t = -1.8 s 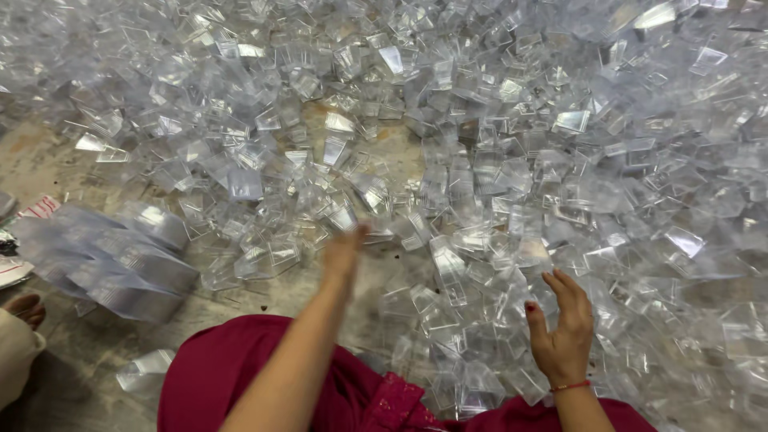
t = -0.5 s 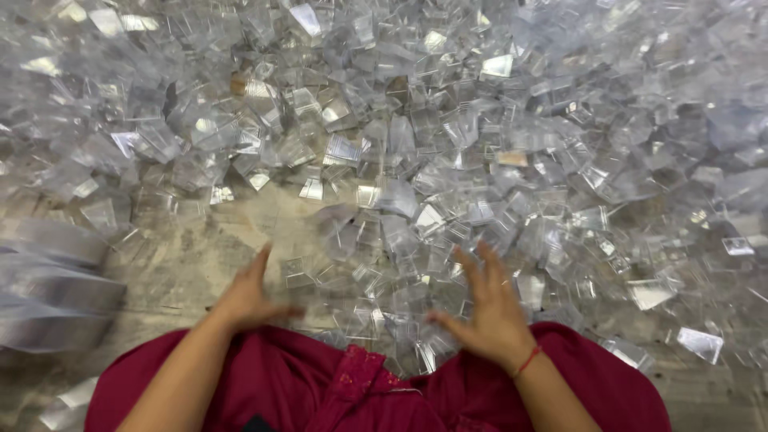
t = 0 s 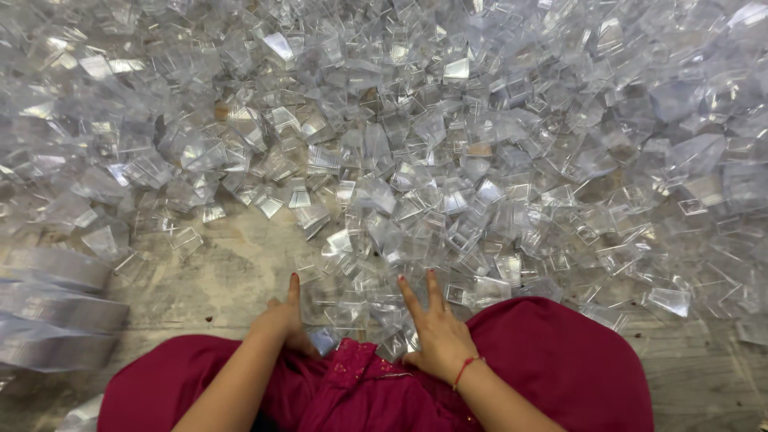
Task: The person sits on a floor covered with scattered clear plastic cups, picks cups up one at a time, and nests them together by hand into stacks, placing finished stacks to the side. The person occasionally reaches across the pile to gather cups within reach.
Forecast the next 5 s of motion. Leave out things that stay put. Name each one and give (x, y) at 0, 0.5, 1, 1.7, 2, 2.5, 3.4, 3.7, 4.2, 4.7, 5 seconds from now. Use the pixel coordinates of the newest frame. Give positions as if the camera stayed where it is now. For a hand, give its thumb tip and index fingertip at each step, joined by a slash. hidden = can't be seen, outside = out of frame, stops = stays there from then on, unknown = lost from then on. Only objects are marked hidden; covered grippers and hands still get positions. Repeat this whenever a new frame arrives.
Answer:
stack of nested clear plastic cups: hidden hidden hidden hidden hidden hidden hidden (377, 345) (376, 306) (377, 321) (378, 329)
left hand: (320, 355)/(288, 269) (355, 363)/(317, 290) (377, 344)/(324, 277) (371, 284)/(356, 265) (400, 346)/(373, 344) (410, 364)/(391, 366) (419, 385)/(385, 389) (402, 356)/(380, 300) (395, 321)/(389, 276) (393, 325)/(398, 298) (383, 320)/(383, 287)
right hand: (405, 365)/(401, 274) (437, 258)/(456, 218) (420, 331)/(400, 276) (380, 358)/(384, 349) (389, 370)/(398, 354) (404, 380)/(406, 352) (441, 296)/(436, 288) (414, 345)/(401, 346) (438, 291)/(440, 266) (456, 290)/(438, 301) (425, 279)/(425, 280)

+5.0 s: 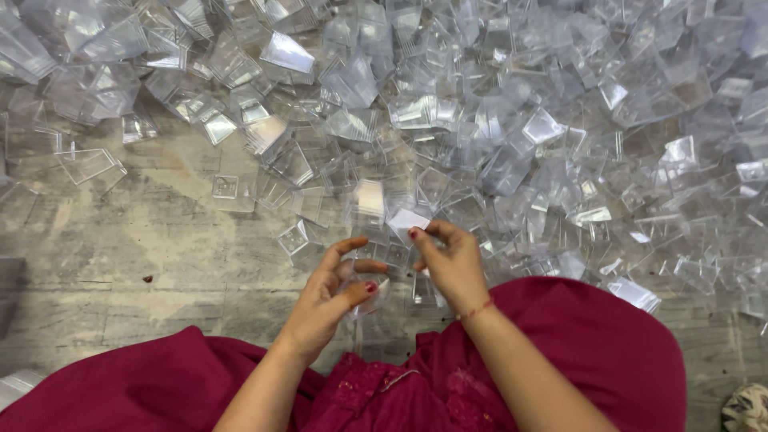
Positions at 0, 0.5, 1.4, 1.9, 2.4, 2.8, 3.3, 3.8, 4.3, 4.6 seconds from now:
stack of nested clear plastic cups: (361, 294) (366, 298) (351, 288) (361, 316) (353, 306) (348, 307) (349, 291) (345, 285) (329, 278) (362, 301)
clear square plastic cup: hidden hidden hidden hidden hidden hidden (504, 254) outside outside hidden
left hand: (369, 285)/(368, 242) (365, 278)/(370, 251) (352, 268)/(356, 248) (381, 298)/(381, 282) (371, 298)/(369, 272) (360, 286)/(364, 278) (347, 264)/(371, 248) (341, 239)/(372, 251) (326, 233)/(356, 243) (350, 266)/(385, 258)
right hand: (416, 231)/(414, 230) (460, 272)/(450, 266) (445, 284)/(437, 275) (427, 306)/(414, 294) (469, 267)/(458, 259) (423, 295)/(424, 263) (556, 247)/(515, 270) outside outside outside

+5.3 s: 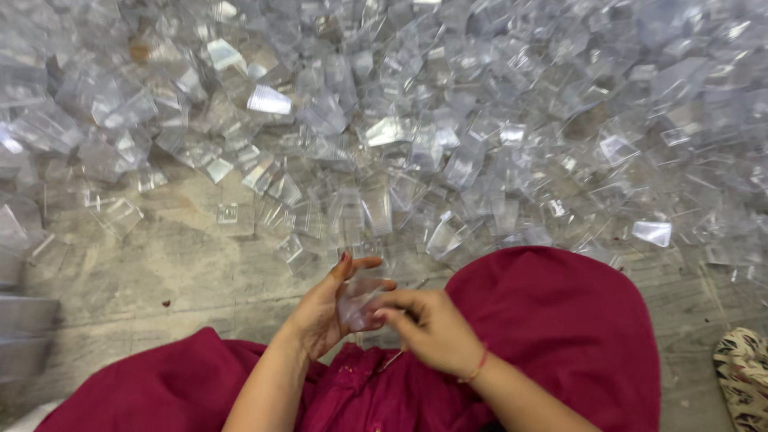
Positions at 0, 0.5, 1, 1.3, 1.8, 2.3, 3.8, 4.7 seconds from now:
clear square plastic cup: hidden hidden hidden hidden hidden hidden (442, 243) (410, 260)
left hand: (346, 258)/(376, 261) (361, 271)/(380, 278) (371, 286)/(380, 270) (370, 290)/(377, 265) (369, 298)/(379, 269) (369, 294)/(377, 263) (341, 266)/(366, 257) (357, 284)/(370, 266)
right hand: (376, 309)/(364, 303) (400, 307)/(385, 301) (423, 285)/(410, 276) (410, 292)/(398, 284) (418, 278)/(404, 277) (414, 292)/(397, 271) (473, 241)/(466, 242) (443, 265)/(436, 256)

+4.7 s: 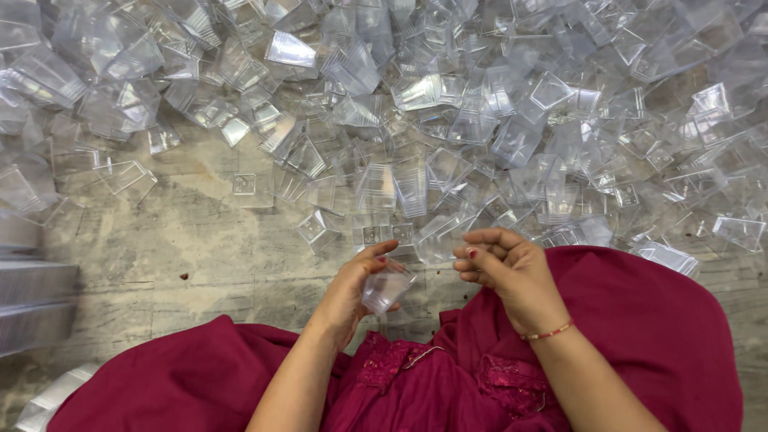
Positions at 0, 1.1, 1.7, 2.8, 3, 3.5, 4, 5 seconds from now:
stack of nested clear plastic cups: (384, 289) (383, 282) (404, 279) (390, 273) (388, 281) (381, 269) (393, 266) (404, 277)
clear square plastic cup: (410, 190) (410, 190) (410, 190) (448, 242) (441, 245) hidden hidden hidden
left hand: (380, 265)/(395, 243) (380, 261)/(389, 239) (422, 278)/(416, 230) (391, 253)/(396, 230) (401, 265)/(399, 241) (400, 271)/(390, 237) (412, 284)/(398, 234) (412, 280)/(408, 227)
right hand: (476, 251)/(468, 239) (470, 213)/(473, 194) (440, 289)/(436, 278) (477, 240)/(465, 234) (483, 236)/(471, 233) (474, 237)/(465, 235) (437, 277)/(423, 273) (451, 267)/(436, 265)

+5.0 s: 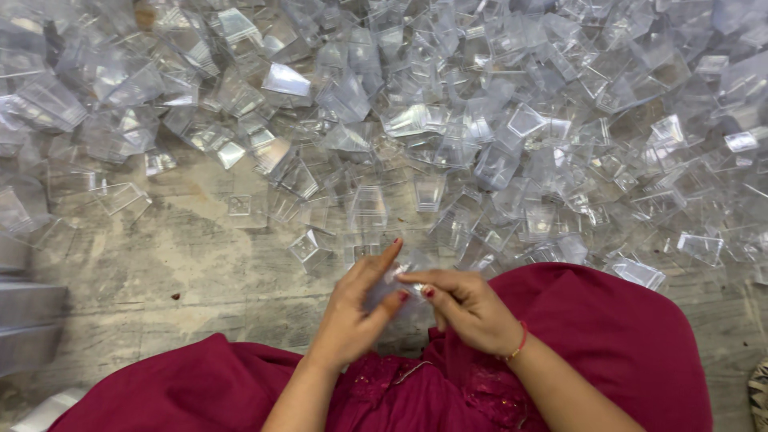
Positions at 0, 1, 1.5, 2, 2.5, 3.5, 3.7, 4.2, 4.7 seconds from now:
stack of nested clear plastic cups: (394, 294) (377, 291) (379, 291) (374, 295) (339, 322) hidden hidden (68, 324) (68, 324)
left hand: (402, 296)/(398, 245) (389, 281)/(383, 251) (402, 302)/(379, 244) (362, 277)/(371, 245) (286, 284)/(334, 273) (125, 351)/(124, 350) (132, 308)/(131, 298) (221, 294)/(211, 260) (372, 280)/(377, 284)
right hand: (439, 284)/(425, 282) (451, 267)/(453, 261) (495, 234)/(494, 221) (435, 269)/(422, 259) (439, 254)/(435, 244) (443, 264)/(439, 255) (446, 256)/(444, 248) (435, 274)/(443, 258) (429, 293)/(420, 289)

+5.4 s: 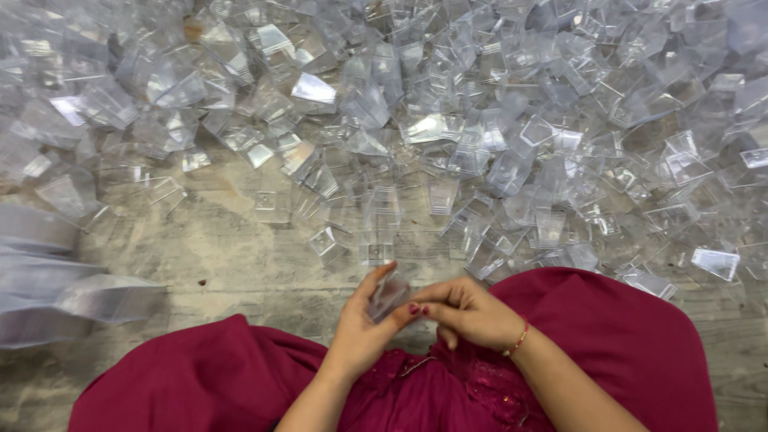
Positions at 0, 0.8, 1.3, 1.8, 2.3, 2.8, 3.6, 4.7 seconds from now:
short stack of nested clear plastic cups: (390, 298) (384, 299) (382, 291) (385, 296) (389, 301) (399, 310) (398, 312) (413, 327)
clear plastic cup with dark spot: hidden (468, 226) (429, 240) (427, 246) stops
clear square plastic cup: (383, 208) (383, 208) (383, 208) (383, 208) (383, 208) (383, 208) (383, 208) (442, 302)
left hand: (414, 309)/(398, 266) (377, 283)/(375, 265) (377, 276)/(368, 249) (354, 267)/(387, 258) (404, 304)/(393, 268) (414, 318)/(413, 281) (417, 313)/(404, 277) (425, 316)/(431, 285)
right hand: (421, 308)/(403, 308) (461, 250)/(475, 220) (448, 259)/(448, 239) (514, 220)/(510, 221) (448, 268)/(435, 271) (466, 312)/(448, 298) (464, 291)/(445, 275) (465, 309)/(454, 301)

